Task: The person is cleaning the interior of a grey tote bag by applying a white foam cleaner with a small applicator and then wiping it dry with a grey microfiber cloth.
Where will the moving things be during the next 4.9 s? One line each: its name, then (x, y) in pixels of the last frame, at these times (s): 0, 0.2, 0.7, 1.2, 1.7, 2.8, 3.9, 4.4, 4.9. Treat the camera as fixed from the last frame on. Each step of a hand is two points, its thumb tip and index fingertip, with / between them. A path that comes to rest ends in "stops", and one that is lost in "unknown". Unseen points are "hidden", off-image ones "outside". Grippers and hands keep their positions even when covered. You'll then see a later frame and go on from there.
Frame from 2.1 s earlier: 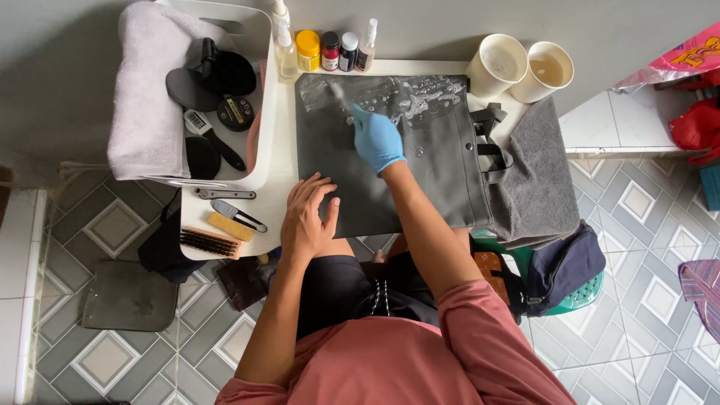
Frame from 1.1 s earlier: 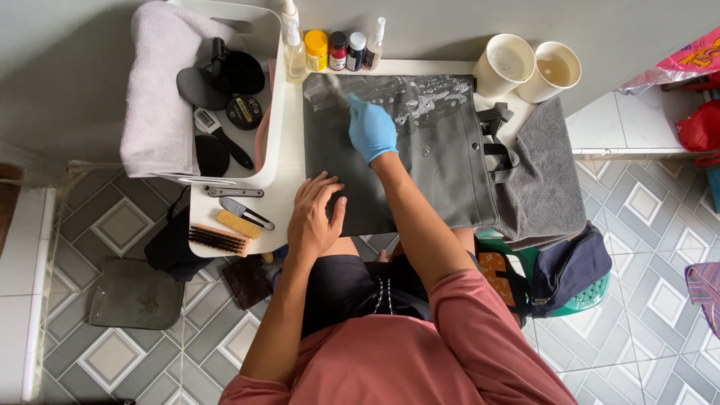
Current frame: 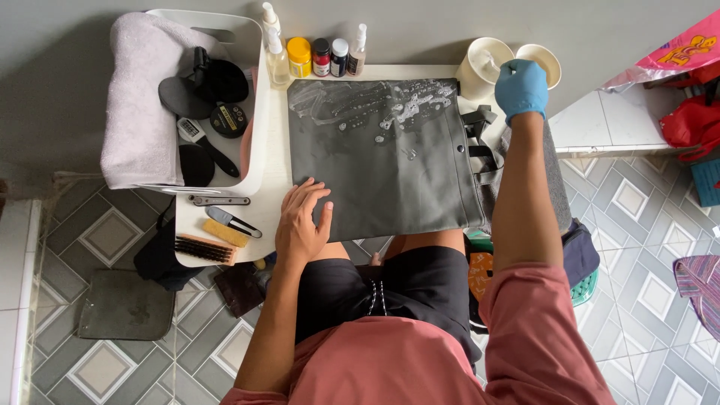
small white-headed toothbrush: (496, 68) (454, 92) (380, 139) (393, 110) (328, 124) (323, 97) (333, 105) (427, 114) (459, 114)
right hand: (509, 68)/(501, 82) (466, 98)/(461, 88) (389, 149)/(385, 138) (399, 126)/(393, 112) (344, 130)/(337, 123) (330, 102)/(326, 98) (339, 115)/(337, 106) (424, 114)/(422, 110) (460, 124)/(455, 114)

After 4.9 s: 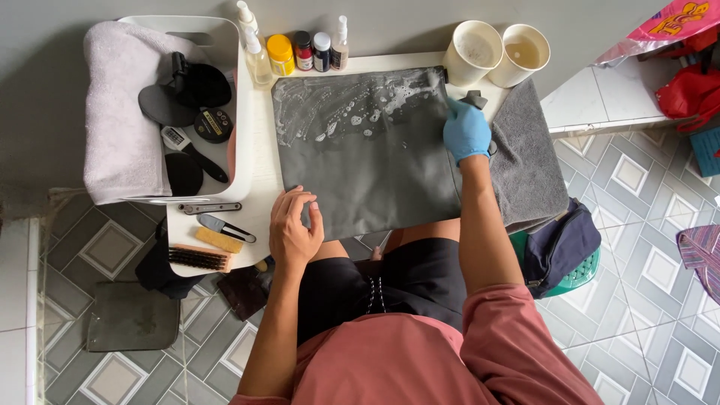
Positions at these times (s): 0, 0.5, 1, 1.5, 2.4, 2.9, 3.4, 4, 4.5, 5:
small white-headed toothbrush: (449, 101) (454, 108) (485, 58) (432, 117) (448, 114) (393, 138) (374, 128) (330, 114) (309, 136) (324, 201)
left hand: (313, 204)/(314, 199) (312, 204)/(313, 199) (313, 204)/(317, 200) (316, 204)/(316, 199) (315, 203)/(316, 199) (315, 205)/(315, 199) (309, 204)/(311, 199) (309, 205)/(311, 201) (299, 211)/(307, 208) (261, 242)/(284, 221)
right hand: (450, 111)/(445, 101) (460, 117)/(455, 108) (499, 65)/(492, 69) (438, 122)/(431, 113) (446, 126)/(440, 118) (400, 147)/(397, 138) (381, 143)/(377, 136) (340, 125)/(335, 118) (321, 137)/(315, 131) (338, 196)/(331, 192)

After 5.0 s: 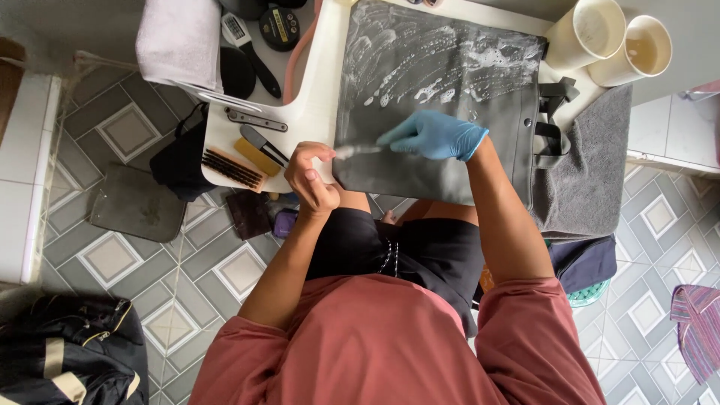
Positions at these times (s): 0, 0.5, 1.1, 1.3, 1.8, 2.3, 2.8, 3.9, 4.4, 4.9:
small white-headed toothbrush: (370, 150) (363, 167) (375, 185) (388, 136) (554, 41) (603, 31) (484, 116) (432, 142) (389, 174) (466, 96)
left hand: (305, 174)/(330, 158) (285, 165)/(314, 154) (287, 156)/(314, 148) (288, 154)/(313, 147) (302, 150)/(321, 148) (305, 147)/(325, 150) stops
right hand: (388, 149)/(380, 142) (380, 170)/(369, 160) (390, 185)/(379, 180) (407, 147)/(400, 136) (564, 58)/(566, 52) (621, 33)/(608, 49) (493, 140)/(489, 128) (441, 162)/(438, 156) (406, 189)/(402, 176) (477, 122)/(471, 103)

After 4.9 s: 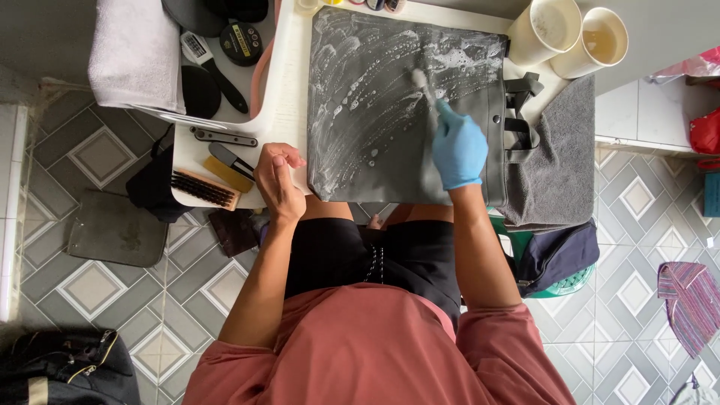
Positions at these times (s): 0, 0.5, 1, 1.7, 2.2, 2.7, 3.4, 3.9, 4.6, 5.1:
small white-headed toothbrush: (431, 99) (387, 110) (340, 144) (341, 93) (339, 50) (343, 38) (419, 79) (469, 108) (441, 148) (506, 106)
right hand: (444, 124)/(437, 105) (397, 132)/(391, 123) (363, 152)/(349, 139) (357, 99)/(345, 87) (349, 60)/(343, 50) (352, 48)/(348, 39) (427, 95)/(424, 80) (474, 121)/(476, 115) (451, 167)/(450, 155) (513, 127)/(511, 110)

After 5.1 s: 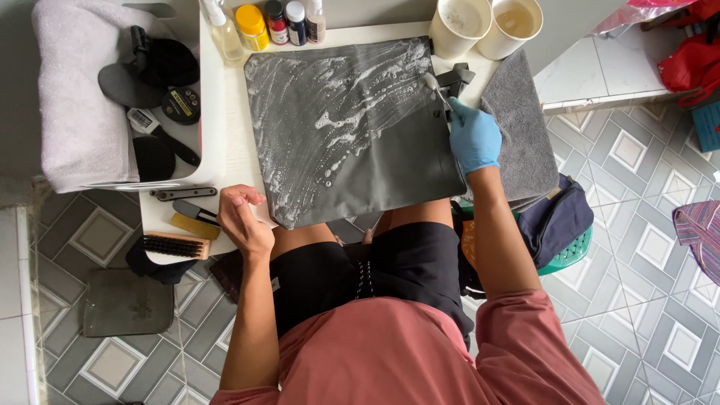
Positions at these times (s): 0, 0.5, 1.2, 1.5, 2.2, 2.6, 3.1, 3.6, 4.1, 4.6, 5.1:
small white-headed toothbrush: (443, 99) (422, 110) (438, 61) (426, 53) (406, 71) (460, 5) (465, 32) (431, 136) (424, 157) (444, 136) (417, 143)
left hand: (230, 197)/(255, 200) (231, 198)/(257, 201) (234, 198)/(257, 201) (235, 198)/(255, 202) (237, 197)/(258, 202) (235, 196)/(256, 203) (236, 197)/(256, 202) (239, 197)/(260, 200) (243, 196)/(263, 198) (250, 194)/(268, 195) (252, 194)/(269, 195)
right hand: (455, 116)/(449, 101) (437, 118)/(431, 108) (444, 75)/(441, 59) (429, 69)/(422, 52) (408, 75)/(401, 70) (479, 14)/(474, 21) (482, 37)/(481, 48) (446, 153)/(439, 139) (436, 180)/(430, 165) (459, 154)/(451, 140) (433, 161)/(425, 146)

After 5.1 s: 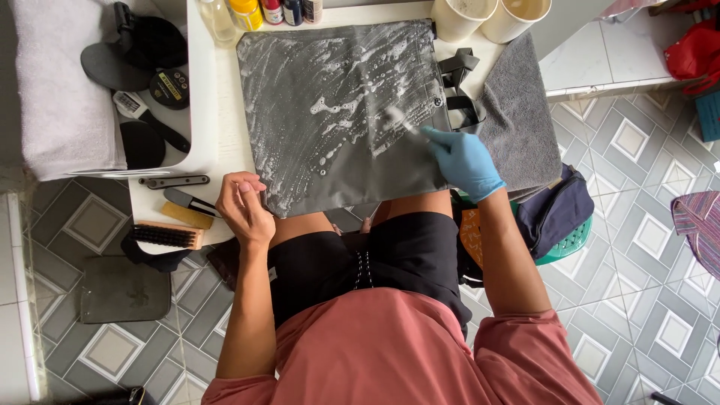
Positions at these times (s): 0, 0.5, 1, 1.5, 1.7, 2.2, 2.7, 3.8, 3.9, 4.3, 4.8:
small white-headed toothbrush: (413, 128) (456, 89) (378, 152) (376, 154) (325, 203) (359, 163) (339, 206) (381, 191) (415, 170) (386, 188) (404, 184)
left hand: (240, 182)/(258, 183) (240, 183)/(257, 184) (240, 183)/(258, 184) (238, 184)/(259, 183) (233, 183)/(255, 182) (225, 184)/(250, 183) (229, 181)/(255, 181) (255, 181)/(270, 181) (251, 180)/(266, 180) (237, 175)/(256, 180) (226, 186)/(255, 180)
right hand: (430, 148)/(421, 131) (467, 110)/(461, 93) (393, 168)/(386, 154) (394, 177)/(388, 160) (349, 223)/(335, 204) (378, 183)/(365, 163) (354, 225)/(345, 210) (401, 210)/(396, 194) (427, 196)/(423, 175) (405, 212)/(395, 191) (426, 209)/(412, 186)

